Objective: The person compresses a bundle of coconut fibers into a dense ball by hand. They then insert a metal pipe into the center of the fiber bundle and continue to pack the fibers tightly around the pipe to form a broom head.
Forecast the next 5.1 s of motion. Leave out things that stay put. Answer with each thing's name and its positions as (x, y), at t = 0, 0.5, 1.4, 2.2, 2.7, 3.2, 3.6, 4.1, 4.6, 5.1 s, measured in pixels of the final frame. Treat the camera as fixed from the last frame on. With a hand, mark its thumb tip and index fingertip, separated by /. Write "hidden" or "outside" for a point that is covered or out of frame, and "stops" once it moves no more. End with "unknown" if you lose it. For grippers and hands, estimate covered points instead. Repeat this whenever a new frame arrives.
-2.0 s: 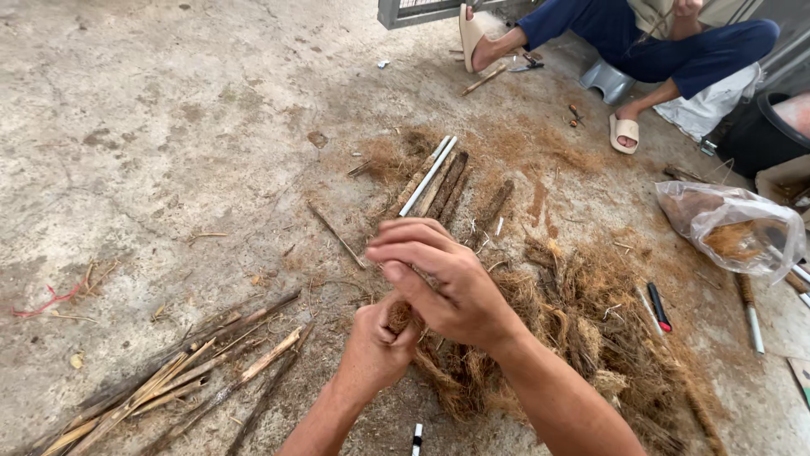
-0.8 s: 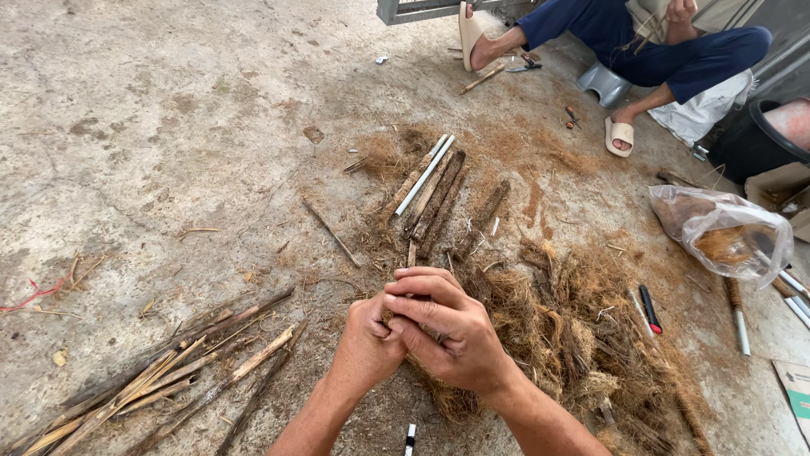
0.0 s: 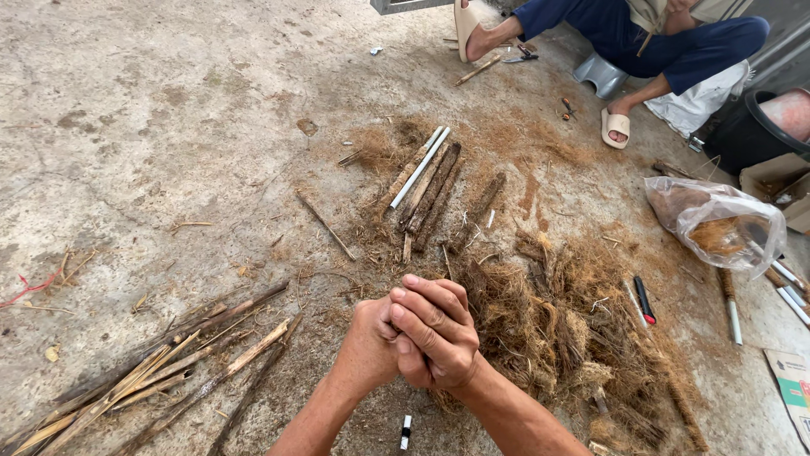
fiber-wrapped pipe: (397, 327) (401, 320) (403, 339) (398, 327) (398, 331) (403, 327) (405, 323) (405, 334) (398, 349) (412, 373)
left hand: (424, 319)/(425, 314) (419, 320)/(430, 312) (439, 346)/(445, 328) (419, 333)/(425, 330) (429, 326)/(419, 330) (424, 322)/(421, 321) (431, 337)/(422, 322) (426, 343)/(432, 330) (437, 360)/(436, 352) (438, 401)/(445, 350)
right hand: (405, 331)/(392, 307) (414, 317)/(396, 289) (417, 355)/(394, 337) (397, 347)/(395, 311) (397, 338)/(396, 320) (398, 336)/(391, 321) (401, 343)/(393, 331) (418, 326)/(395, 315) (420, 369)/(403, 357) (430, 409)/(401, 380)

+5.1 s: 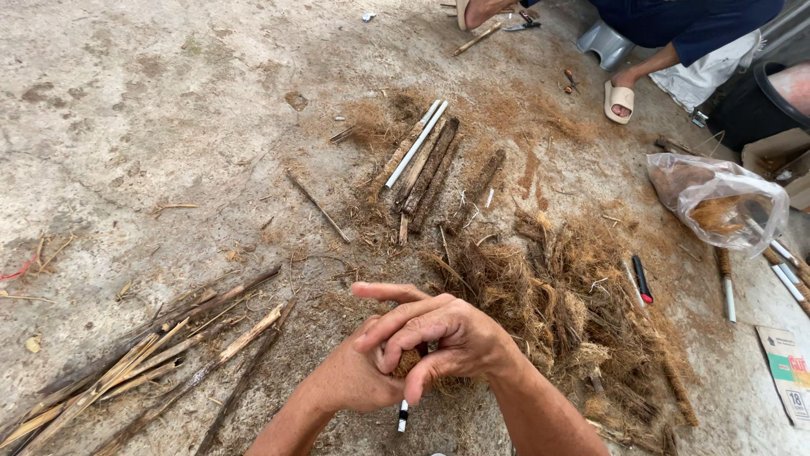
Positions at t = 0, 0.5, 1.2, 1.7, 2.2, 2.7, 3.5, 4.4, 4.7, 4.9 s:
fiber-wrapped pipe: (406, 362) (409, 364) (403, 320) (381, 335) (379, 342) (376, 325) (372, 318) (380, 308) (379, 304) (377, 299)
left hand: (433, 388)/(440, 335) (428, 397)/(437, 344) (352, 336)/(353, 249) (399, 336)/(398, 299) (387, 332)/(393, 307) (372, 318)/(390, 303) (372, 320)/(390, 301) (383, 310)/(395, 289) (380, 300)/(394, 281) (376, 295)/(391, 274)
right hand: (425, 401)/(394, 371) (412, 401)/(393, 373) (395, 340)/(381, 330) (370, 348)/(367, 318) (356, 350)/(347, 320) (355, 340)/(346, 312) (350, 334)/(342, 318) (361, 317)/(359, 323) (359, 311)/(352, 302) (353, 308)/(342, 296)

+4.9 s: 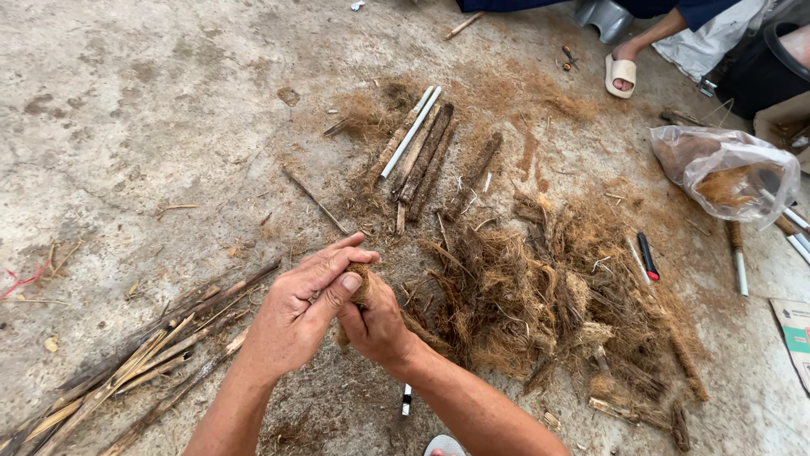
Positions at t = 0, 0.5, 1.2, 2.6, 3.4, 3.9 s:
fiber-wrapped pipe: (358, 284) (367, 275) (368, 288) (367, 285) (368, 290) (364, 304)
left hand: (354, 279)/(369, 259) (360, 282)/(375, 260) (365, 297)/(355, 257) (375, 312)/(359, 290) (375, 309)/(357, 290) (347, 311)/(354, 259)
right hand: (337, 293)/(327, 282) (389, 281)/(392, 241) (381, 304)/(367, 275) (374, 305)/(370, 280) (375, 299)/(375, 277) (365, 312)/(369, 286)

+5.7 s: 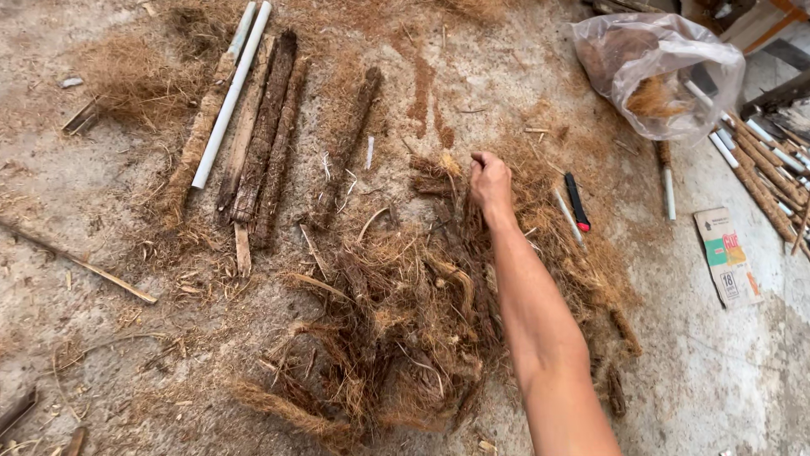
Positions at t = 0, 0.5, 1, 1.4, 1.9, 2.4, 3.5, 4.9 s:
small coconut fiber tuft: (451, 165) (462, 157) (461, 143) (326, 313) outside outside outside hidden
right hand: (474, 164)/(471, 159) (457, 160)/(460, 157) (474, 139)/(463, 130) (337, 327)/(318, 284) outside outside outside outside

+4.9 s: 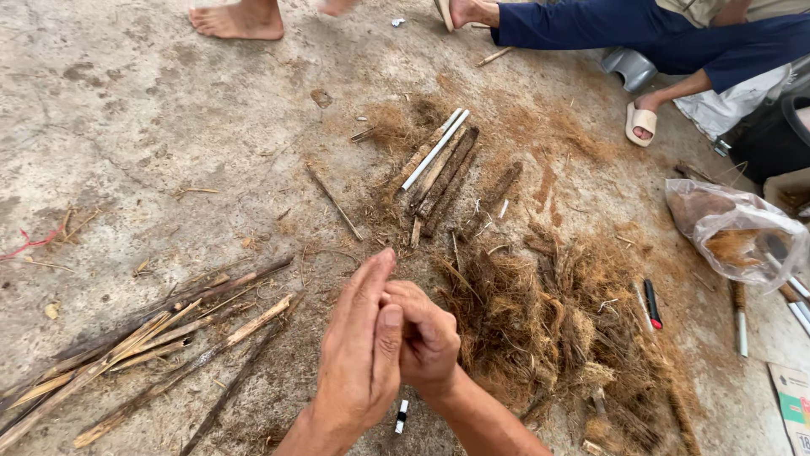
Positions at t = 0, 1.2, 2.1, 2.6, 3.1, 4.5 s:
fiber-wrapped pipe: (395, 327) (375, 311) (371, 320) (385, 308) hidden (361, 297)
left hand: (389, 311)/(386, 260) (390, 318)/(391, 278) (385, 327)/(364, 256) (366, 354)/(351, 237) (329, 286)/(343, 245) (338, 265)/(362, 265)
right hand: (380, 318)/(382, 296) (405, 328)/(392, 323) (381, 329)/(376, 313) (403, 311)/(398, 295) (354, 322)/(349, 305) (341, 313)/(337, 296)

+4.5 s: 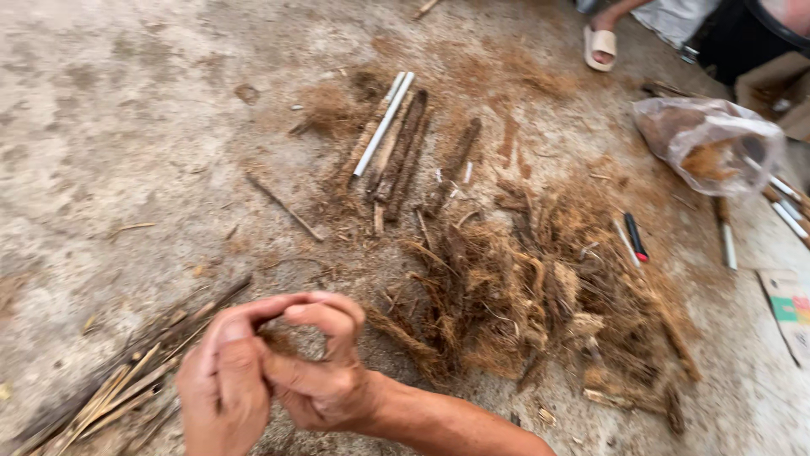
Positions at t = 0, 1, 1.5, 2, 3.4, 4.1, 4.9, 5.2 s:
fiber-wrapped pipe: (278, 345) (262, 377) (248, 370) (228, 351) (250, 323) (284, 331) (328, 345) (282, 339)
long coconut husk strip: (405, 339) hidden hidden (400, 343) (377, 307) stops
thin coconut fiber wisp: hidden hidden hidden hidden (525, 258) (499, 231) (381, 293) (436, 239)
left hand: (235, 321)/(275, 305) (297, 354)/(265, 305) (299, 335)/(253, 296) (246, 298)/(212, 283) (261, 276)/(242, 264) (314, 291)/(297, 272) (359, 311)/(357, 306) (318, 302)/(310, 283)
right hand: (262, 364)/(248, 351) (273, 396)/(256, 380) (260, 389)/(247, 364) (380, 327)/(380, 316) (536, 266)/(539, 267) (512, 236)/(507, 232) (403, 306)/(405, 292) (468, 251)/(471, 243)

